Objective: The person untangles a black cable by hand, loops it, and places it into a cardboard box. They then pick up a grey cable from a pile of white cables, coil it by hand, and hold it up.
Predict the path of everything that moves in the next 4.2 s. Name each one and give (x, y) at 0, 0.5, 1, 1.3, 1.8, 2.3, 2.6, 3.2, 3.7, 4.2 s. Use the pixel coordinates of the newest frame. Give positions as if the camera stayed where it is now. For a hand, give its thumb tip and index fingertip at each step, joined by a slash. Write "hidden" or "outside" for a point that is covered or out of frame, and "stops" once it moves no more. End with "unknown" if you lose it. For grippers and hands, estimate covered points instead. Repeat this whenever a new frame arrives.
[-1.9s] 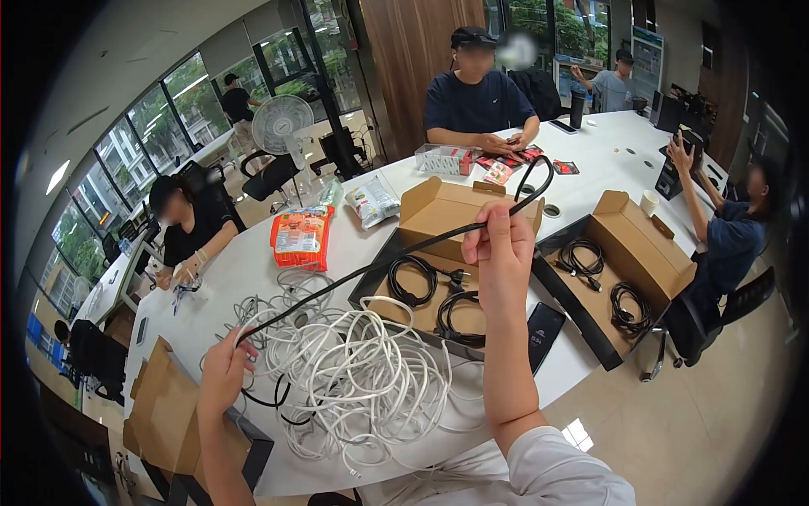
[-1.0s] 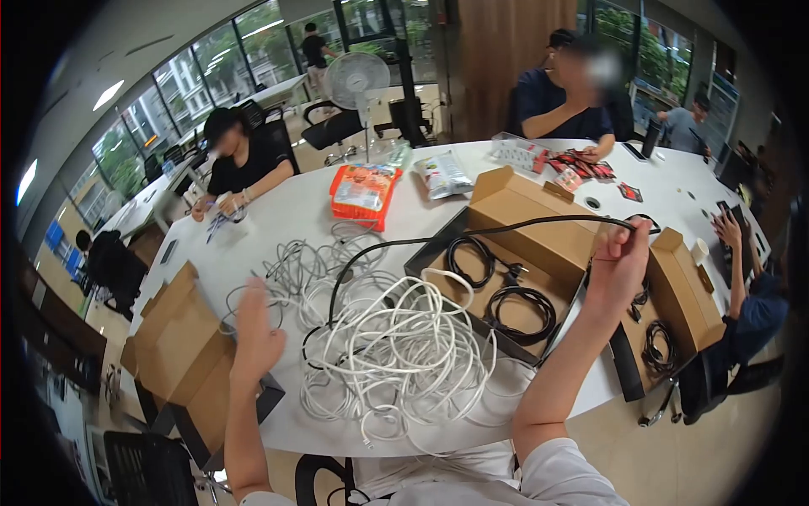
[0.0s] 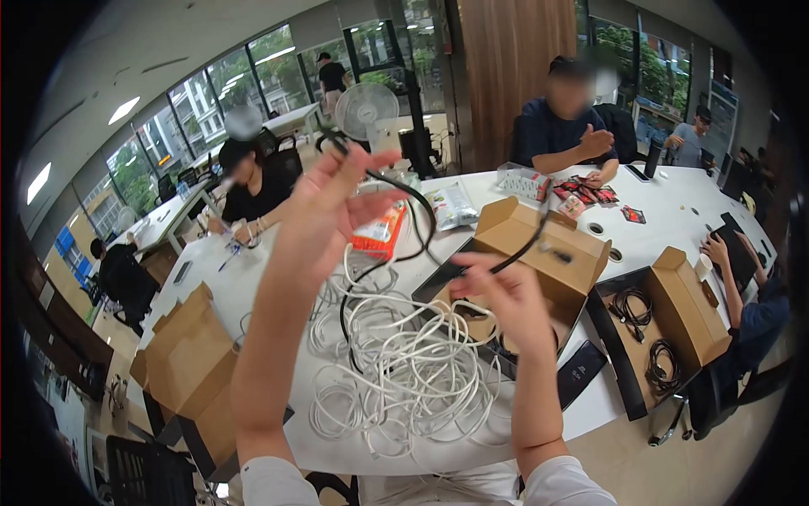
black cable: (411, 194) (456, 231) (443, 179) (544, 238) (573, 238) (543, 224) (476, 222) (337, 189) (334, 208) (362, 216)
left hand: (352, 152)/(368, 154) (421, 195)/(435, 193) (420, 310)/(420, 289) (363, 337)/(357, 338) (330, 353)/(317, 334) (378, 285)/(382, 298) (257, 273)/(269, 265) (242, 278)/(265, 267) (316, 286)/(291, 249) (301, 257)/(313, 265)
right hand: (473, 271)/(457, 260) (465, 286)/(445, 276) (506, 259)/(495, 262) (568, 240)/(564, 247) (582, 244)/(580, 245) (557, 250)/(553, 227) (516, 258)/(507, 242) (465, 274)/(467, 267) (485, 310)/(492, 298) (603, 272)/(580, 270)

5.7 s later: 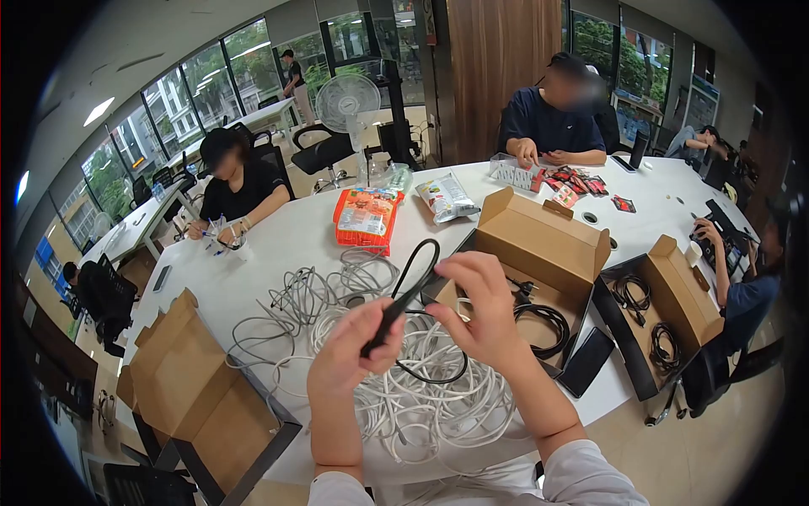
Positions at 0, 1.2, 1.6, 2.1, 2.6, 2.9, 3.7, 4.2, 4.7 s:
black cable: (407, 297) (429, 265) (424, 308) (432, 320) (427, 318) (388, 284) (401, 275) (410, 275) (421, 286)
left hand: (376, 311)/(396, 327) (343, 289)/(394, 291) (335, 272)/(359, 298) (374, 284)/(432, 310) (387, 291)/(399, 318) (301, 271)/(316, 301) (330, 275)/(341, 312) (340, 277)/(347, 311) (324, 272)/(338, 307)
right hand: (433, 304)/(446, 270) (500, 257)/(483, 260) (482, 259)/(461, 284) (481, 261)/(462, 276) (472, 264)/(460, 264) (450, 315)/(445, 324) (432, 309)/(430, 264) (433, 316)/(424, 264) (423, 316)/(419, 264)

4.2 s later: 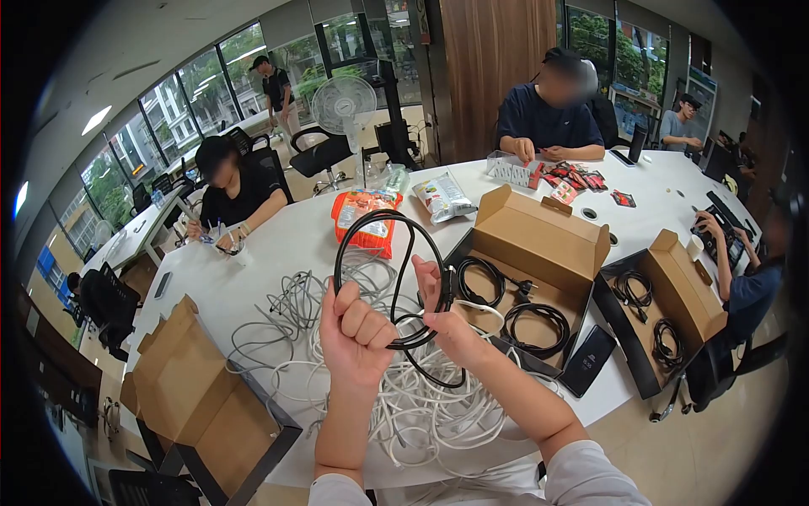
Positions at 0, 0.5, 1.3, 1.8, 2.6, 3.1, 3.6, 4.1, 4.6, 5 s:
black cable: (401, 278) (412, 290) (497, 239) (458, 314) (423, 302) (473, 277) (457, 273) (421, 282) (370, 266) (349, 263)
left hand: (330, 283)/(338, 316) (314, 278)/(328, 313) (449, 313)/(471, 312) (403, 278)/(439, 285) (413, 319)/(428, 310) (434, 329)/(439, 306) (410, 310)/(411, 258) (366, 307)/(402, 300) (302, 273)/(319, 297) (282, 278)/(299, 301)
right hand: (425, 319)/(416, 266) (415, 320)/(410, 267) (510, 263)/(529, 243) (485, 284)/(502, 287) (452, 309)/(448, 250) (530, 241)/(524, 235) (522, 241)/(515, 233) (485, 250)/(467, 261) (463, 254)/(439, 255) (440, 264)/(414, 270)

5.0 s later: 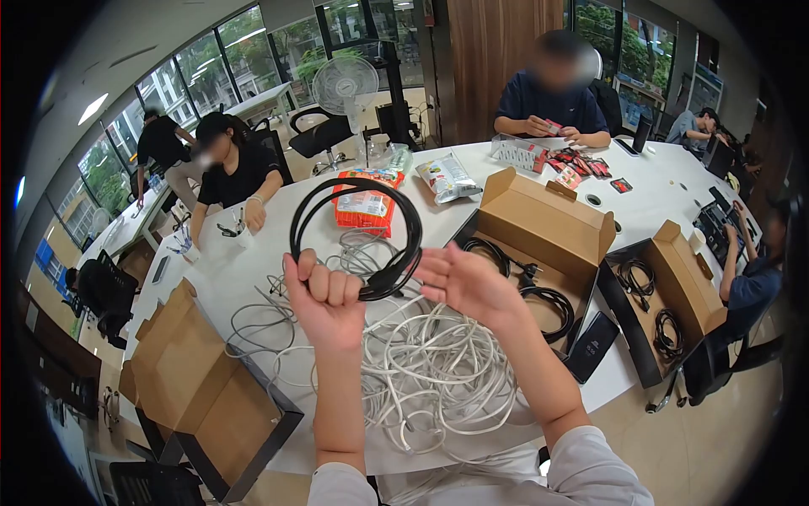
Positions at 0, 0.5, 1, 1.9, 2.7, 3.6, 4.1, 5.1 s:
black cable: (358, 240) (391, 246) (360, 245) (420, 262) (410, 256) (438, 291) (441, 276) (437, 273)
left hand: (286, 256)/(304, 281) (316, 253)/(334, 276) (296, 252)/(313, 272) unknown
right hand: (452, 243)/(424, 249) (477, 258)/(477, 225) (454, 270)/(438, 251) (495, 234)/(413, 249) (534, 218)/(533, 213) (450, 277)/(451, 232) (471, 256)/(489, 215) (484, 249)/(497, 255)

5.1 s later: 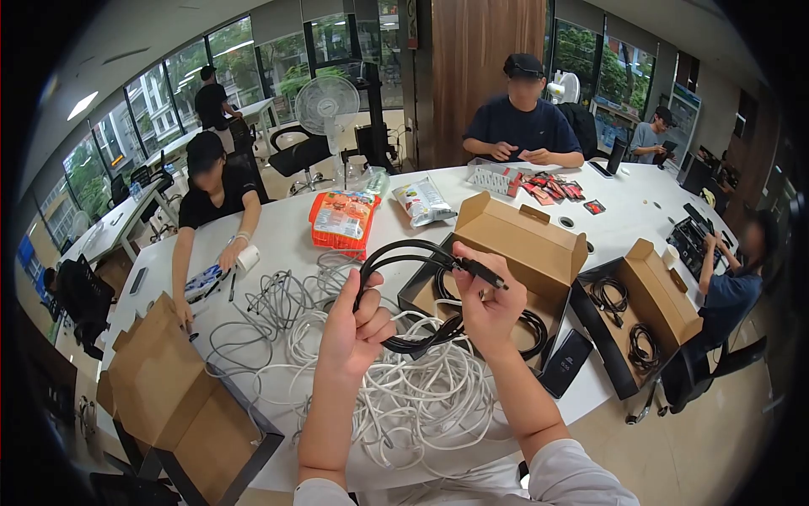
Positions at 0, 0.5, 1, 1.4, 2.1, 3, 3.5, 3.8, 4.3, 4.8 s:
black cable: (415, 295) (396, 294) (394, 300) (397, 307) (415, 321) (412, 333) (502, 340) (626, 317) (624, 323) (618, 321)
left hand: (350, 272)/(376, 282) (339, 269)/(366, 270) (339, 274)/(376, 279) (344, 286)/(381, 285) (398, 327)/(423, 308) (350, 301)/(352, 284) (428, 353)/(404, 283) (400, 375)/(387, 304) (304, 384)/(306, 331) (316, 396)/(325, 351)
right hand: (459, 272)/(471, 278) (443, 283)/(424, 248) (437, 301)/(411, 284) (429, 302)/(444, 253) (448, 294)/(453, 235) (492, 332)/(486, 276) (558, 361)/(562, 338) (646, 354)/(649, 346) (638, 351)/(637, 350) (629, 358)/(621, 342)

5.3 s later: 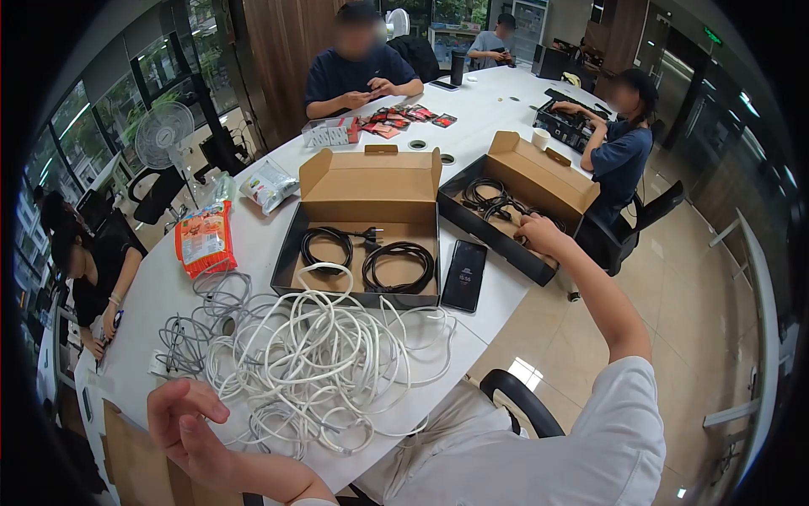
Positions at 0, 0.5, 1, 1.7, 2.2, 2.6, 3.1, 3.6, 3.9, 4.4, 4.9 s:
left hand: (182, 422)/(178, 377) (190, 424)/(184, 379) (199, 406)/(195, 368) (224, 379)/(217, 350) (290, 308)/(282, 296) (306, 302)/(288, 307) (292, 309)/(282, 299) (278, 306)/(265, 291) (265, 320)/(258, 303) (200, 346)/(197, 337) (207, 326)/(204, 329)
right hand: (529, 247)/(516, 236) (529, 246)/(523, 232) (515, 203)/(498, 190) (339, 306)/(342, 305) (308, 303)/(304, 291) (316, 301)/(294, 282) (331, 308)/(314, 285) (320, 325)/(288, 298) (312, 332)/(269, 314) (327, 238)/(305, 224) (371, 204)/(352, 184)

